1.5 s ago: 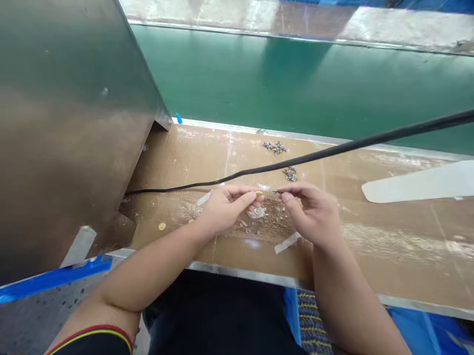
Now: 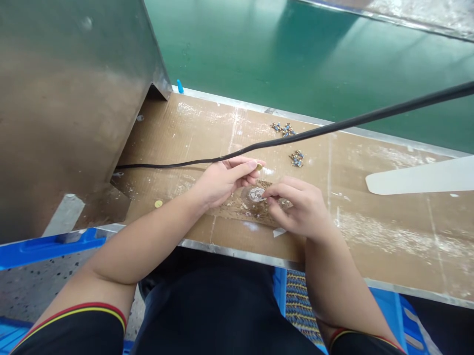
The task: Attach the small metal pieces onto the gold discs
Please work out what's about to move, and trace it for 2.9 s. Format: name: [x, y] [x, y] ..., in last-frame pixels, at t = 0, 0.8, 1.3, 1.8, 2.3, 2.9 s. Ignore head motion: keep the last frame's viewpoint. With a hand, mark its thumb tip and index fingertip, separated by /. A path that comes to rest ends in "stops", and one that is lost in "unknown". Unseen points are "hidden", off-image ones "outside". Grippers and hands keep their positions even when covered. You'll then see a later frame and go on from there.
small metal piece: [262, 198] [263, 199] [263, 199] [276, 177] [267, 172] [266, 172]
left hand: [263, 164]/[264, 165] [262, 163]/[260, 167] [262, 164]/[262, 166] [261, 163]/[258, 167] [271, 166]/[261, 168] [273, 171]/[268, 168]
right hand: [272, 198]/[266, 199] [273, 198]/[266, 200] [273, 198]/[267, 199] [283, 182]/[279, 178] [274, 178]/[269, 175] [272, 178]/[270, 175]

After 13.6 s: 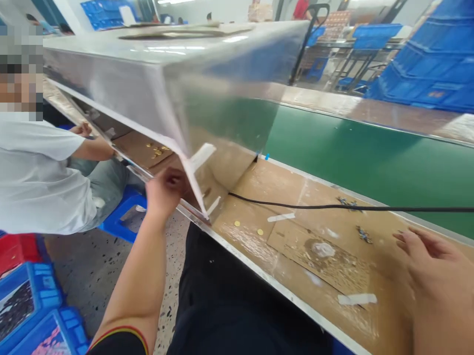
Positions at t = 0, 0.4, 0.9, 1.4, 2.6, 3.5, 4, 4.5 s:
gold disc: hidden [255, 240] [341, 227] [334, 223] stops
small metal piece: hidden [362, 235] [361, 234] [349, 244] [341, 248] stops
left hand: [179, 181]/[183, 178] [251, 242]/[261, 245] [339, 225]/[341, 225] [341, 225]/[331, 225] [337, 222]/[331, 222] [337, 222]/[331, 222] [335, 221]/[331, 222] [333, 220]/[331, 221]
right hand: [395, 235]/[397, 229] [367, 236]/[365, 235] [370, 238]/[359, 236] [360, 248]/[354, 247] [351, 251]/[345, 253] [350, 251]/[343, 252] [350, 251]/[345, 248] [346, 250]/[341, 246]

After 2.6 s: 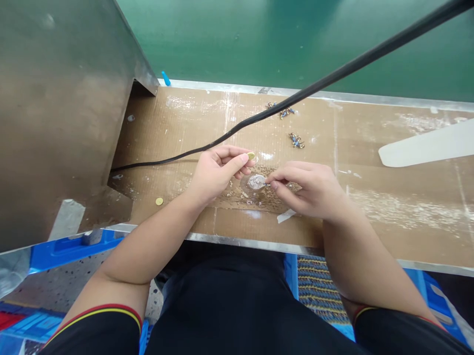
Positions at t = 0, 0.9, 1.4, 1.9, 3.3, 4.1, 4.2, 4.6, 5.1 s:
small metal piece: [265, 183] [265, 182] [268, 181] [266, 181] [265, 181] [265, 182] [265, 182] [275, 175] [260, 164]
right hand: [274, 182]/[270, 186] [274, 182]/[269, 184] [274, 182]/[269, 181] [270, 183]/[265, 181] [268, 183]/[263, 181] [271, 183]/[267, 183] [272, 183]/[270, 182] [282, 177]/[277, 178] [268, 173]/[261, 168]

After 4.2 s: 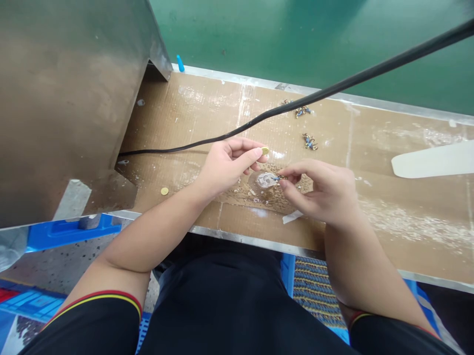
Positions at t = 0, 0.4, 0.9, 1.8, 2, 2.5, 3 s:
gold disc: [265, 150] [265, 152] [270, 155] [269, 155] [269, 155] [273, 154] [275, 161]
small metal piece: [277, 179] [289, 173] [276, 160] [273, 159] [271, 159] [279, 157] [277, 166]
left hand: [264, 151]/[265, 151] [269, 153]/[262, 154] [275, 156]/[269, 158] [272, 161]/[272, 159] [272, 161]/[273, 158] [269, 163]/[269, 162] [272, 167]/[271, 170]
right hand: [284, 181]/[282, 180] [297, 176]/[291, 176] [283, 170]/[278, 164] [278, 168]/[275, 166] [279, 166]/[275, 165] [286, 163]/[281, 164] [283, 165]/[277, 161]

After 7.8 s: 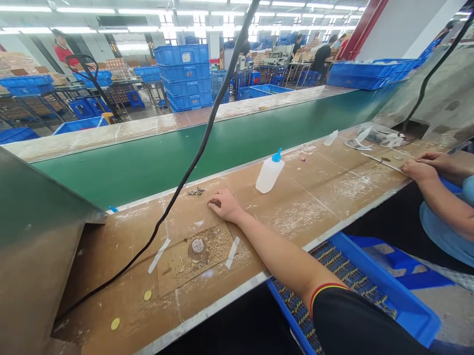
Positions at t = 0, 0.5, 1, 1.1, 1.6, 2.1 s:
gold disc: hidden hidden outside [154, 332] [195, 236] [186, 235]
small metal piece: hidden [227, 195] [212, 211] [212, 217] [211, 223] [203, 241]
right hand: [210, 204]/[208, 203] [224, 191]/[227, 188] [211, 211]/[218, 207] [210, 216]/[214, 211] [207, 221]/[212, 221] [207, 238]/[206, 242]

